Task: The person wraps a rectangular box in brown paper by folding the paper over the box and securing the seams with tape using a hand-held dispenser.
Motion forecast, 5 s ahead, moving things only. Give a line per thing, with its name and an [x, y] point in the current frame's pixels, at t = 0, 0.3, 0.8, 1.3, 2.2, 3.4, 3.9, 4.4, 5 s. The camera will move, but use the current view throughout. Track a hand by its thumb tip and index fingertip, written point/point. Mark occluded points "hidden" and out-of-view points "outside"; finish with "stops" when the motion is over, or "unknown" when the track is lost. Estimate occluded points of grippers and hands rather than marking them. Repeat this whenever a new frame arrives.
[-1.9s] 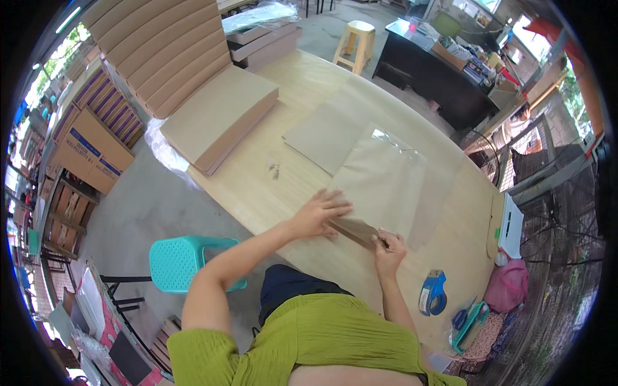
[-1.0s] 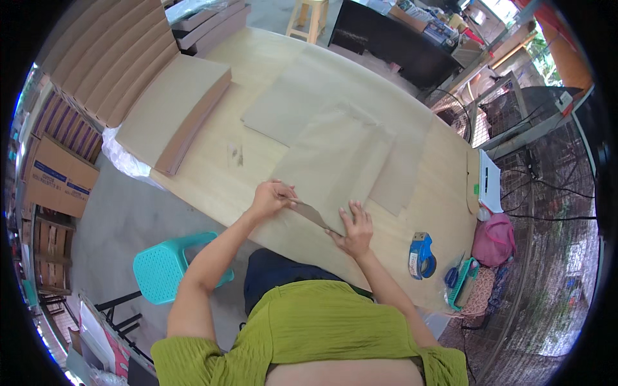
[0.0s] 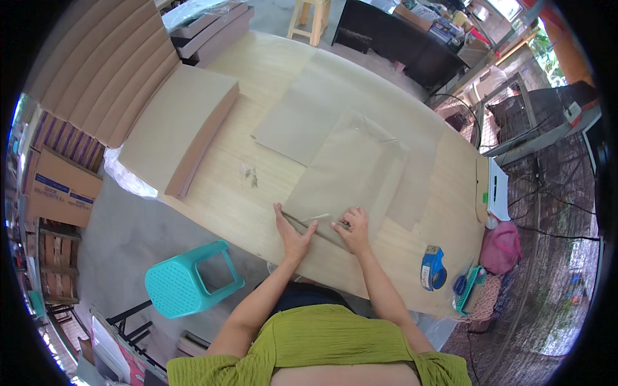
box wrapped in brown paper: [346, 180] [350, 181] [358, 190] stops
blue tape dispenser: [433, 268] [433, 268] [433, 266] [369, 220] [344, 225] [331, 216] [322, 211] [313, 211] [342, 220]
left hand: [317, 223]/[280, 203] [318, 221]/[283, 204] [319, 216]/[283, 202] [317, 214]/[283, 207] [313, 213]/[287, 208] [307, 195]/[309, 189] [321, 226]/[281, 200] [323, 225]/[281, 202] [323, 220]/[284, 202]
right hand: [333, 226]/[342, 222] [323, 237]/[329, 213] [424, 274]/[448, 260] [373, 238]/[377, 207] [351, 232]/[345, 206] [341, 228]/[330, 202] [335, 223]/[321, 196] [324, 218]/[307, 196] [360, 227]/[348, 200]

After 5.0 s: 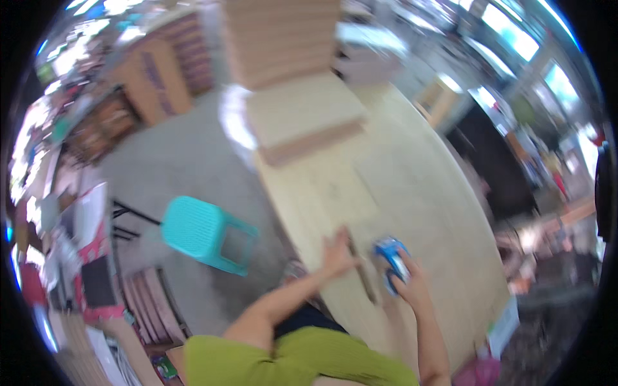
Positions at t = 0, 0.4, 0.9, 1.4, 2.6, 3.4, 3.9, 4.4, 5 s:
blue tape dispenser: [392, 261] [384, 264] [389, 255] [374, 255] [382, 243] [380, 245] [412, 309] [409, 329] [424, 353]
left hand: [366, 261]/[347, 229] [366, 250]/[351, 220] [386, 222]/[377, 235] [349, 225]/[349, 227] [358, 240]/[352, 218] [368, 274]/[355, 254] [366, 272]/[358, 251] [379, 290]/[393, 271] [352, 216]/[356, 199]
right hand: [397, 278]/[403, 251] [386, 279]/[395, 253] [383, 278]/[394, 254] [362, 275]/[371, 248] [377, 265]/[380, 238] [377, 248]/[373, 229] [408, 314]/[405, 299] [401, 324]/[402, 315] [395, 356]/[410, 350]

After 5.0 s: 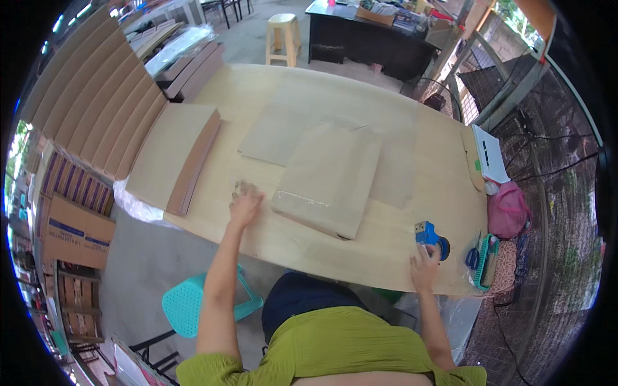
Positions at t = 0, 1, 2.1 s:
box wrapped in brown paper: [328, 179] [370, 108] [297, 172]
blue tape dispenser: [430, 241] hidden [381, 228]
left hand: [270, 195]/[263, 180] [330, 97]/[321, 85] [159, 151]/[149, 146]
right hand: [414, 260]/[420, 245] [412, 148]/[414, 142] [208, 160]/[225, 153]

